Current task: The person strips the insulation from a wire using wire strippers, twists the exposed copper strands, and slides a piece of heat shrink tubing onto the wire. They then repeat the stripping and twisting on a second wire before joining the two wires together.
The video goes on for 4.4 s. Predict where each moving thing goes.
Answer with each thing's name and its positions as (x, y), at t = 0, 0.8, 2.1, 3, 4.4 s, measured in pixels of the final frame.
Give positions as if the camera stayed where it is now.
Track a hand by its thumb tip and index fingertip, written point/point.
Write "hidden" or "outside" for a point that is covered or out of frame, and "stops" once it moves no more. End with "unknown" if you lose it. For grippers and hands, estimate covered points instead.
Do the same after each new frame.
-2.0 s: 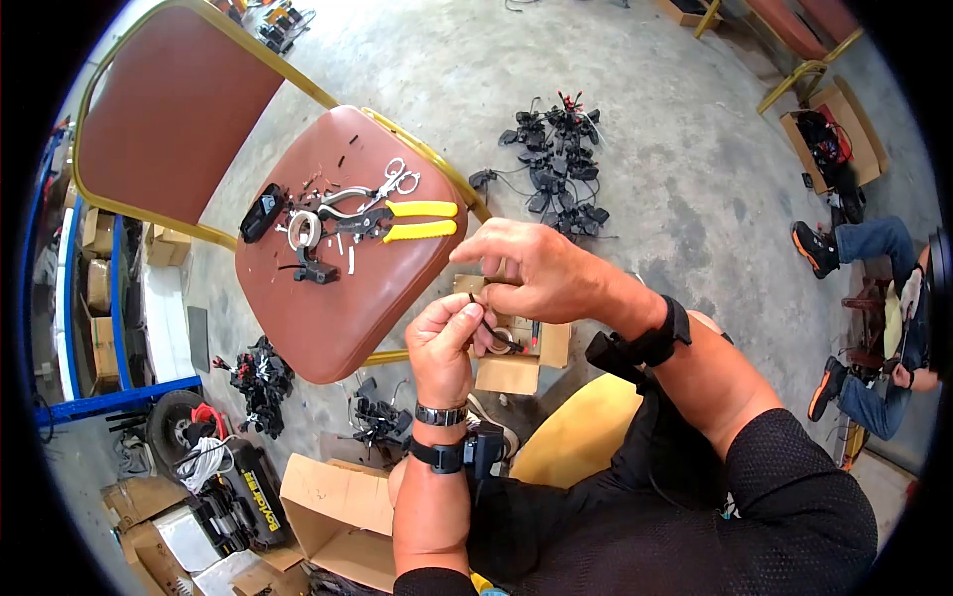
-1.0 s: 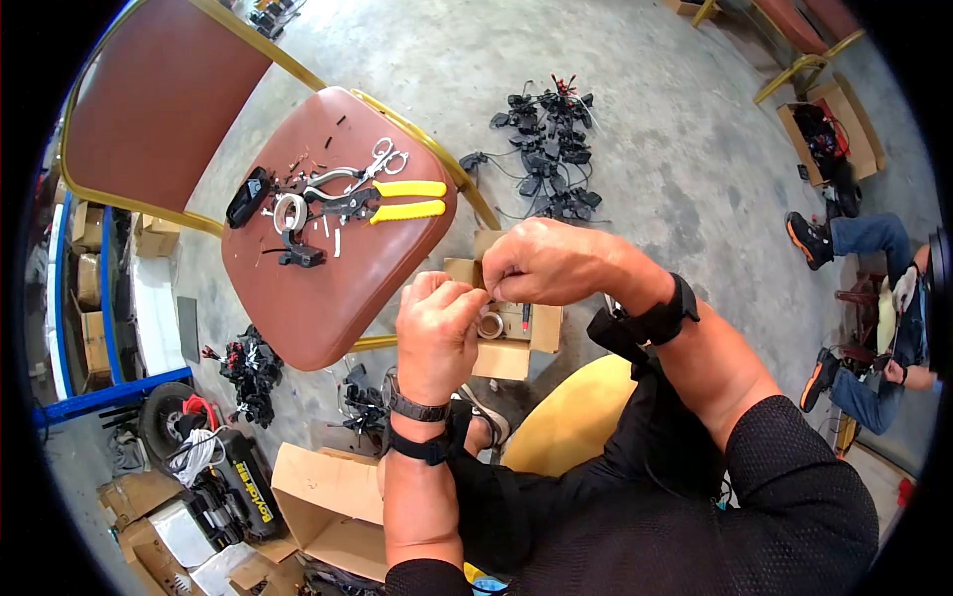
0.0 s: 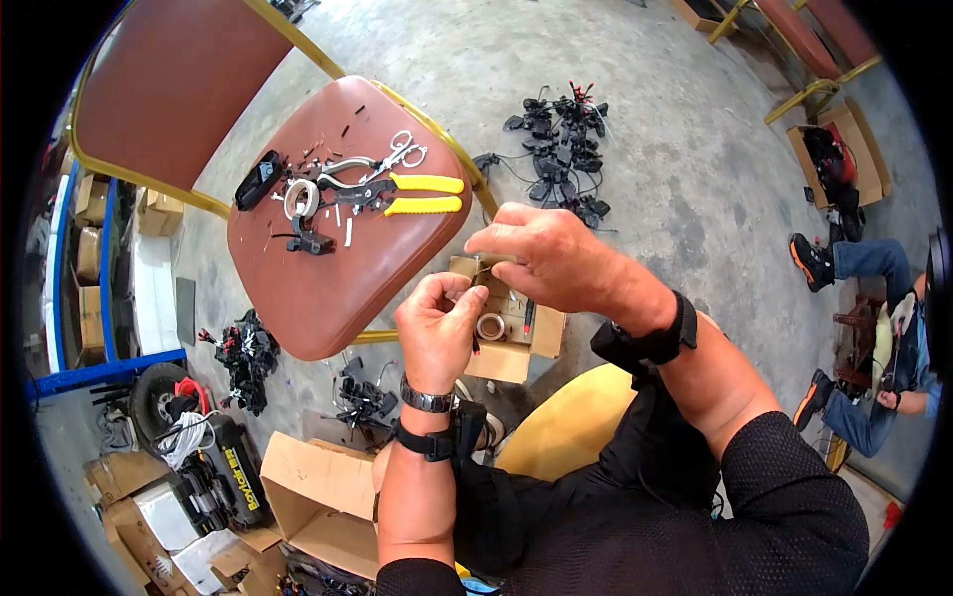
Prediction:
right hand: (504, 263)/(490, 255) (495, 269)/(499, 265) (502, 281)/(506, 277) (501, 255)/(496, 248) (509, 286)/(510, 283)

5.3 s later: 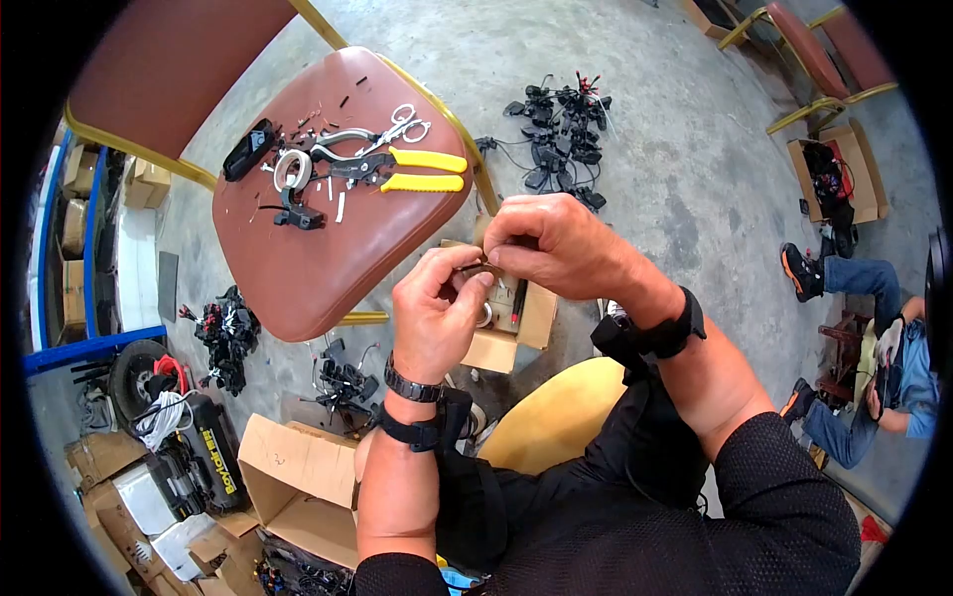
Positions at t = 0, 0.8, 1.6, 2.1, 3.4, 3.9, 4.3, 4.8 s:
short black wire: (474, 267) (486, 269) (479, 265) (485, 272) (470, 264) (482, 253) (476, 228) (465, 210)
left hand: (483, 274)/(478, 261) (488, 275)/(486, 264) (487, 275)/(482, 269) (480, 277)/(478, 265) (486, 269)/(480, 263) (490, 261)/(490, 256) (487, 242)/(487, 238) (468, 227)/(470, 223)
right hand: (500, 255)/(503, 249) (504, 256)/(509, 251) (495, 253)/(503, 249) (503, 261)/(505, 256) (511, 231)/(500, 220) (496, 244)/(495, 242) (490, 224)/(494, 221) (466, 190)/(469, 197)

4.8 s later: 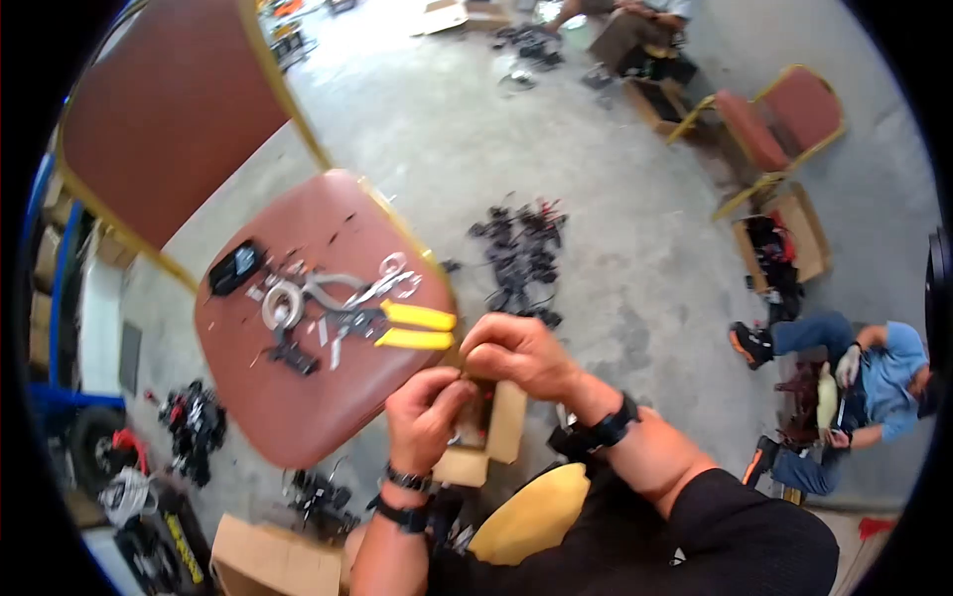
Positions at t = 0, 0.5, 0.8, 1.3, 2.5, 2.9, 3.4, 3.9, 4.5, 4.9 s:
short black wire: (460, 374) (443, 369) (453, 398) (440, 391) (493, 406) (490, 415) (478, 418) (477, 419) (471, 420) (468, 420)
black plastic switch with wire leads: (292, 356) (292, 356) (292, 356) (296, 356) (470, 413) (466, 421) (461, 423) (472, 426) stops
left hand: (462, 386)/(463, 382) (442, 378)/(449, 378) (411, 380)/(413, 385) (273, 352)/(264, 341) (460, 398)/(459, 392) (456, 402)/(455, 395) (450, 404)/(445, 394) (457, 406)/(454, 401) stops
right hand: (464, 360)/(464, 363) (448, 372)/(440, 372) (437, 366)/(434, 370) (427, 374)/(425, 386) (486, 393)/(476, 388) (482, 402)/(473, 395) (470, 410)/(467, 403) (474, 408)/(471, 408) (475, 404)/(472, 407) (468, 400)/(468, 398)

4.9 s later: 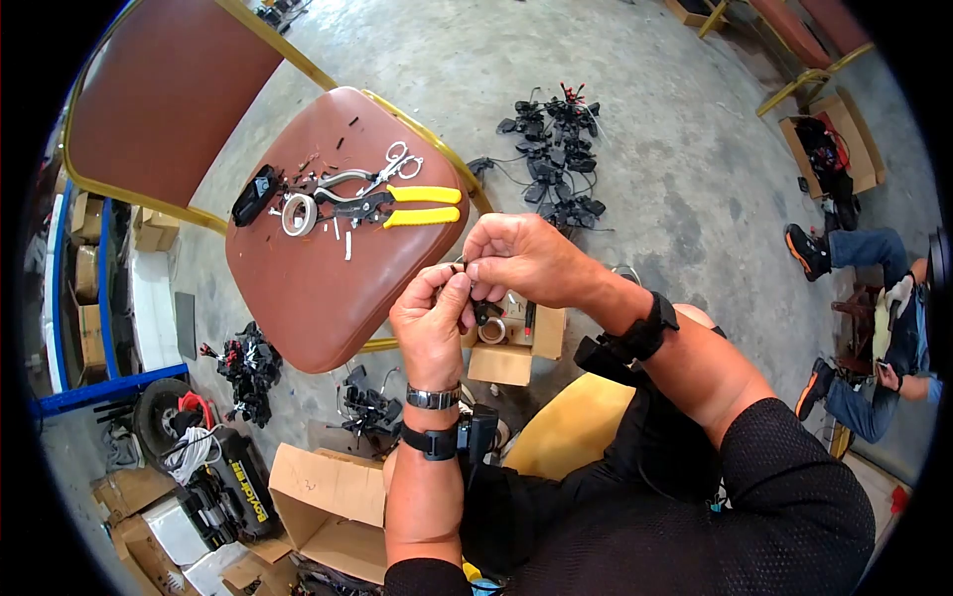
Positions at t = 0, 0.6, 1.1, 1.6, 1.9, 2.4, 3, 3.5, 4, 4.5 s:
black plastic switch with wire leads: (482, 308) (475, 304) (475, 302) (475, 299) (474, 297) (472, 294) (471, 290) (456, 284) stops
left hand: (461, 275)/(461, 269) (451, 276)/(457, 273) (453, 278)/(459, 274) (454, 280)/(458, 273) (450, 280)/(454, 274) (450, 279)/(450, 269) (450, 281)/(450, 272) (454, 280)/(453, 278) (461, 285)/(463, 281) (472, 287)/(471, 290)
right hand: (471, 268)/(472, 268) (463, 271)/(453, 263) (462, 263)/(460, 265) (472, 261)/(466, 265) (470, 264)/(467, 270) (464, 269)/(465, 273) (465, 271)/(464, 275) (478, 261)/(465, 253) (490, 274)/(467, 262) (490, 292)/(486, 277)

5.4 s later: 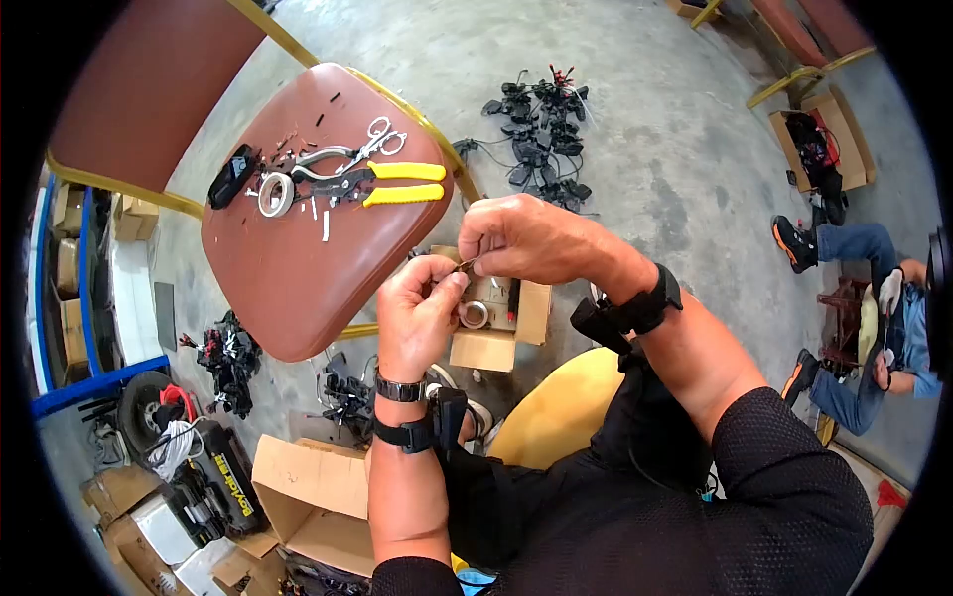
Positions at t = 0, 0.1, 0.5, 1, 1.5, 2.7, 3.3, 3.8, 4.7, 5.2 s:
short black wire: (460, 268) (461, 269) (461, 272) (458, 273) (453, 263) (462, 275) (466, 289) (458, 251) (464, 281) (470, 276)
black plastic switch with wire leads: (430, 273) (430, 275) (426, 270) (421, 264) (416, 258) (464, 310) (463, 317) (399, 244) (468, 319) (465, 304)
left hand: (460, 276)/(459, 275) (461, 278)/(460, 278) (463, 280)/(465, 283) (461, 278)/(460, 282) (455, 272)/(453, 275) (461, 280)/(462, 281) (466, 294)/(466, 294) (456, 260)/(451, 256) (463, 286)/(463, 288) (472, 283)/(471, 285)
right hand: (480, 270)/(476, 259) (481, 269)/(476, 259) (480, 272)/(476, 262) (475, 264)/(479, 259) (482, 254)/(471, 242) (487, 262)/(478, 257) (485, 282)/(486, 274) (468, 246)/(474, 248) (494, 270)/(479, 267) (489, 270)/(490, 261)

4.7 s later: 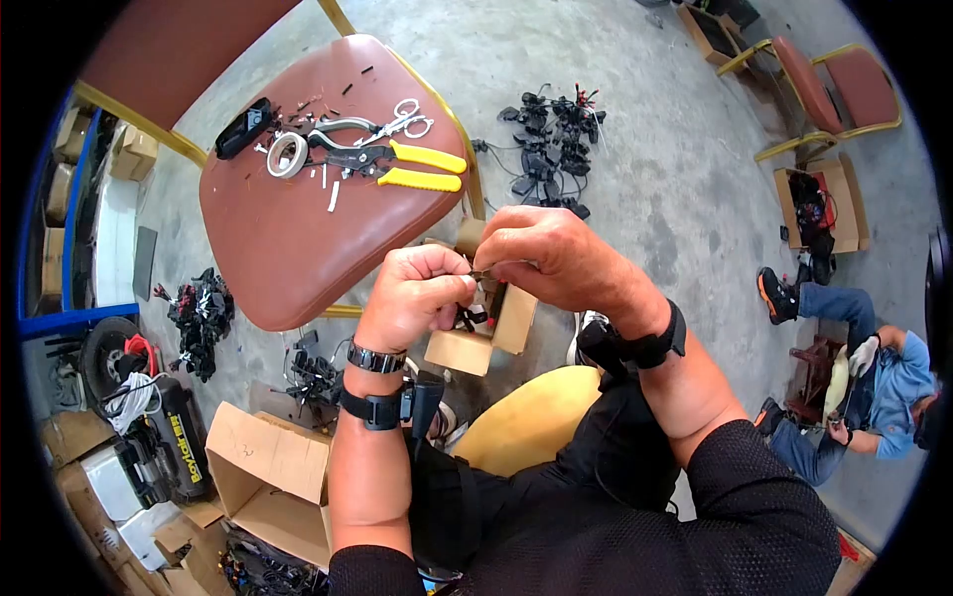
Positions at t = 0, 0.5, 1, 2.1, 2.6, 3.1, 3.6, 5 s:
short black wire: (472, 276) (477, 272) (463, 247) (476, 263) (465, 260) (471, 271) (478, 267) (480, 271)
black plastic switch with wire leads: (468, 314) (467, 299) (424, 242) hidden (458, 293) (463, 317) (467, 298) (472, 309)
left hand: (468, 281)/(468, 283) (477, 280)/(475, 282) (461, 254)/(457, 255) (472, 270)/(472, 269) (465, 264)/(464, 269) (463, 275)/(466, 273) (476, 274)/(475, 275) (476, 279)/(477, 278)
right hand: (504, 270)/(491, 264) (499, 269)/(501, 261) (494, 235)/(488, 222) (498, 253)/(497, 248) (507, 232)/(497, 223) (496, 263)/(487, 261) (498, 257)/(500, 253) (503, 259)/(484, 248)

